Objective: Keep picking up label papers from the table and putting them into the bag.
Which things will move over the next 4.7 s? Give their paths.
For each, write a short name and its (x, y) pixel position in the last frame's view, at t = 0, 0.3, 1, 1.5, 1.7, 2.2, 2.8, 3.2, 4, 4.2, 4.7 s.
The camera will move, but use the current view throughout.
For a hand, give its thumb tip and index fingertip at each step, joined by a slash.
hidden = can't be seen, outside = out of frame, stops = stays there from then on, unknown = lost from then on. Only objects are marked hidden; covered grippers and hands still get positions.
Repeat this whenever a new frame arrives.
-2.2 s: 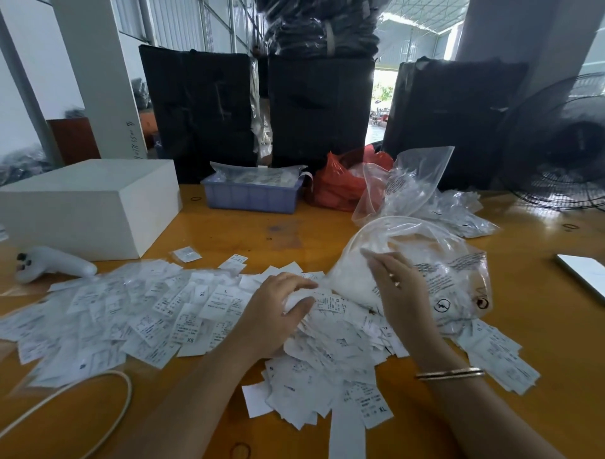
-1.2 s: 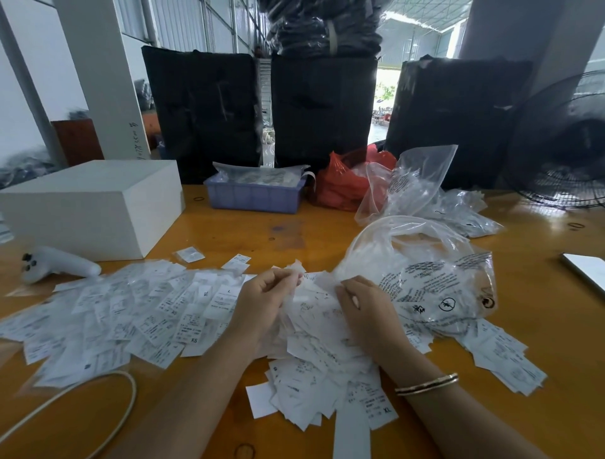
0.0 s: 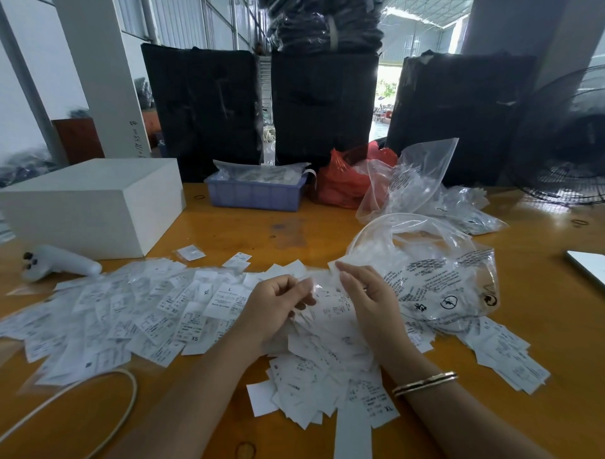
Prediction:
small clear plastic pouch: (317, 281) (298, 272) (301, 282) (303, 281) (301, 280) (300, 271) (292, 261) (288, 260) (300, 274) (303, 277) (306, 270)
white printed label paper: (340, 274) (339, 275) (300, 330) (316, 309) (312, 306) (315, 300) (315, 295) (319, 292) (326, 298) (329, 299) (331, 293)
left hand: (311, 275)/(312, 297) (290, 267)/(302, 283) (299, 272)/(303, 293) (301, 275)/(308, 293) (303, 278)/(305, 296) (299, 274)/(308, 294) (305, 283)/(311, 280) (298, 275)/(308, 277) (308, 284)/(320, 286) (307, 282)/(321, 288) (316, 288)/(323, 288)
right hand: (339, 273)/(332, 262) (336, 285)/(333, 264) (307, 321)/(293, 334) (325, 306)/(305, 304) (322, 305)/(302, 301) (324, 306)/(309, 304) (322, 300)/(304, 295) (327, 282)/(330, 269) (334, 285)/(320, 274) (337, 285)/(320, 279) (337, 280)/(329, 265)

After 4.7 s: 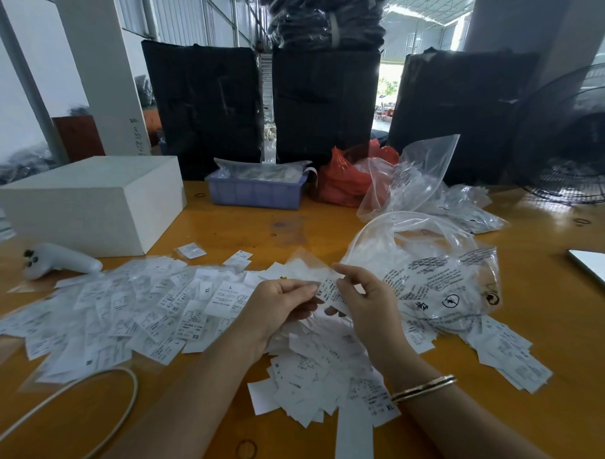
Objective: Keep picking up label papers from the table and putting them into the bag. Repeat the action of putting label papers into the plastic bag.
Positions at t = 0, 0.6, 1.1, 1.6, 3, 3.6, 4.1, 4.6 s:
small clear plastic pouch: (307, 268) (309, 274) (308, 274) (212, 278) (217, 289) stops
white printed label paper: (333, 292) (310, 278) (307, 273) (213, 280) (217, 291) stops
small clear plastic pouch: hidden hidden hidden hidden (299, 273) (297, 270) (281, 263) (282, 263)
white printed label paper: hidden hidden hidden hidden hidden (338, 286) (334, 277) (323, 290)
left hand: (317, 287)/(324, 286) (326, 291)/(323, 296) (318, 281)/(315, 290) (248, 286)/(231, 265) (295, 274)/(300, 274) (298, 274)/(295, 262) (287, 267)/(287, 259) (287, 264)/(286, 254)
right hand: (338, 278)/(330, 263) (328, 283)/(333, 259) (319, 283)/(327, 295) (411, 270)/(415, 262) (348, 302)/(356, 303) (348, 273)/(342, 282) (346, 277)/(346, 260) (334, 287)/(334, 285)

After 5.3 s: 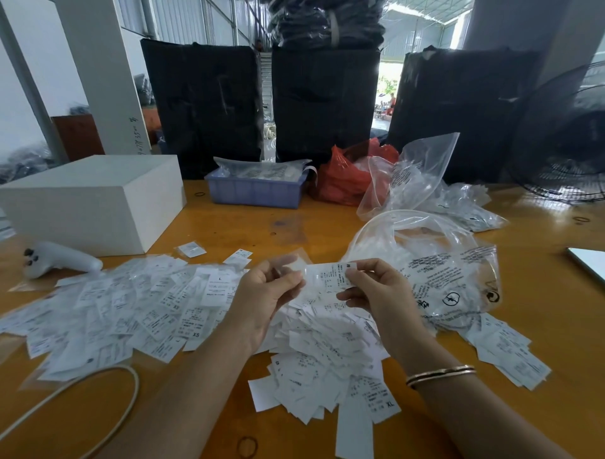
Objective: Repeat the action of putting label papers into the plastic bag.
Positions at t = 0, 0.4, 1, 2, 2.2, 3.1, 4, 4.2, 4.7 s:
white printed label paper: (331, 277) (345, 287) (328, 302) (330, 290) (333, 288) (341, 290) (345, 286) (346, 289) (349, 291)
left hand: (303, 274)/(299, 257) (289, 259)/(291, 255) (305, 271)/(305, 274) (306, 270)/(303, 259) (301, 266)/(300, 260) (308, 274)/(301, 261) (312, 278)/(308, 262) (308, 275)/(302, 258) (308, 276)/(304, 259)
right hand: (345, 271)/(348, 268) (344, 275)/(336, 263) (316, 282)/(326, 262) (328, 281)/(323, 278) (334, 281)/(326, 278) (340, 284)/(330, 282) (347, 275)/(335, 270) (347, 279)/(332, 276) (353, 286)/(337, 279)

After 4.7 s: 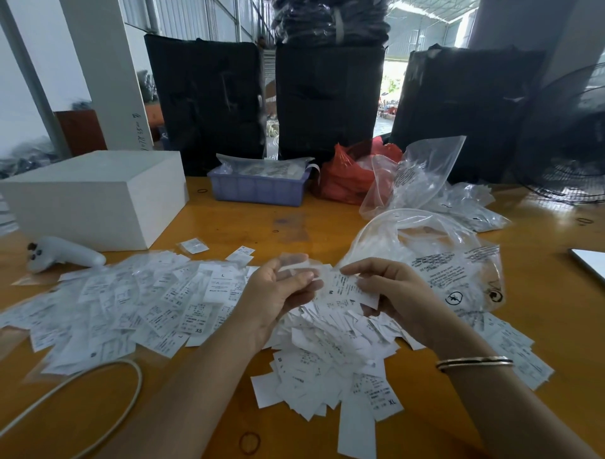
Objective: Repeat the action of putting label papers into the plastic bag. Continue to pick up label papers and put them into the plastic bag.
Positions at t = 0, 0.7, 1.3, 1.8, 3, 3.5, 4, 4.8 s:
small clear plastic pouch: (302, 271) (306, 276) (311, 283) (314, 282) (268, 277) hidden hidden hidden
white printed label paper: (352, 289) (358, 297) (353, 291) (335, 287) (269, 279) hidden hidden hidden
left hand: (311, 273)/(307, 256) (316, 275)/(312, 261) (325, 285)/(324, 266) (319, 276)/(324, 277) (259, 272)/(257, 253) (292, 276)/(296, 266) (299, 281)/(308, 276) (323, 283)/(327, 283)
right hand: (356, 284)/(341, 277) (361, 290)/(341, 289) (364, 280)/(343, 279) (341, 280)/(343, 255) (412, 273)/(408, 286) (412, 260)/(404, 258) (411, 265)/(404, 259) (338, 275)/(330, 276)

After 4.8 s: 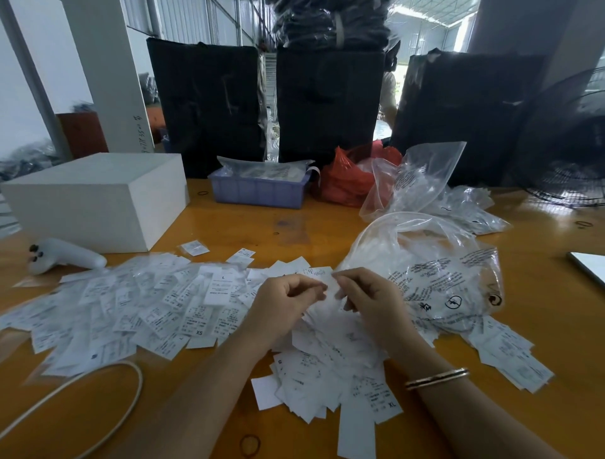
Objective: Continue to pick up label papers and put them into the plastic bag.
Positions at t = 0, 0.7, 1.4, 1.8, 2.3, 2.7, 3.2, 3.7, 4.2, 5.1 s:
small clear plastic pouch: (328, 286) (300, 277) (304, 274) (297, 267) (283, 267) (283, 262) (285, 261) (286, 263) (294, 266) (292, 269)
white printed label paper: hidden hidden (342, 278) (344, 265) (333, 277) (340, 282) (331, 298) (328, 297) (319, 307) (328, 298)
left hand: (323, 286)/(328, 285) (296, 269)/(293, 270) (306, 269)/(307, 270) (290, 267)/(306, 271) (291, 275)/(290, 253) (295, 268)/(291, 264) (293, 266)/(286, 258) (296, 266)/(290, 263) (300, 267)/(294, 264) (302, 262)/(307, 275)
right hand: (338, 278)/(330, 279) (358, 309)/(353, 312) (351, 278)/(349, 256) (352, 273)/(354, 263) (342, 280)/(338, 277) (341, 279)/(340, 268) (325, 288)/(325, 277) (323, 286)/(326, 276) (315, 291)/(318, 281) (323, 288)/(318, 286)

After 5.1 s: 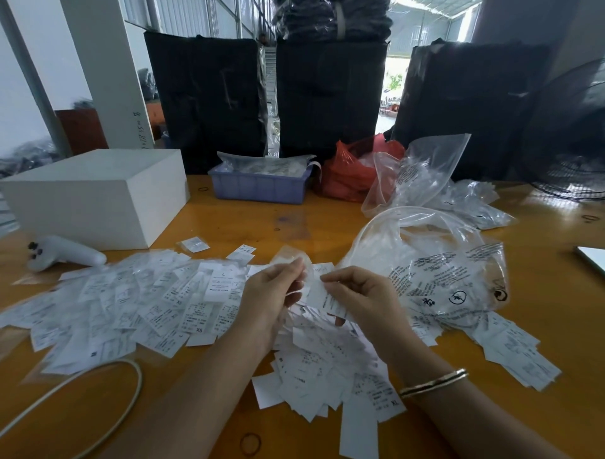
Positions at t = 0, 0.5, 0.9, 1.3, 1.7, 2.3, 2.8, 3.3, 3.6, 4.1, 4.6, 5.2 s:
small clear plastic pouch: (292, 265) (297, 266) (321, 281) (316, 280) (297, 268) (303, 274) (298, 270) (298, 269) (302, 274) (300, 270) (311, 285) (259, 274)
white printed label paper: (329, 294) (339, 300) (350, 288) (347, 287) (362, 274) (336, 291) (350, 276) (343, 283) (333, 288) (327, 275) (314, 286) (259, 275)
left hand: (302, 258)/(308, 271) (307, 263)/(308, 273) (323, 274)/(325, 282) (328, 292)/(329, 276) (318, 279)/(320, 265) (321, 283)/(322, 268) (318, 276)/(320, 266) (318, 277)/(320, 267) (323, 280)/(324, 269) (308, 267)/(308, 262) (323, 283)/(320, 272) (262, 275)/(256, 248)
right hand: (325, 285)/(319, 283) (334, 291)/(329, 286) (343, 280)/(344, 265) (343, 273)/(347, 259) (361, 261)/(358, 248) (337, 283)/(329, 271) (351, 267)/(346, 253) (342, 271)/(339, 257) (330, 281)/(328, 263) (346, 278)/(346, 262) (341, 276)/(340, 263) (413, 266)/(412, 257)

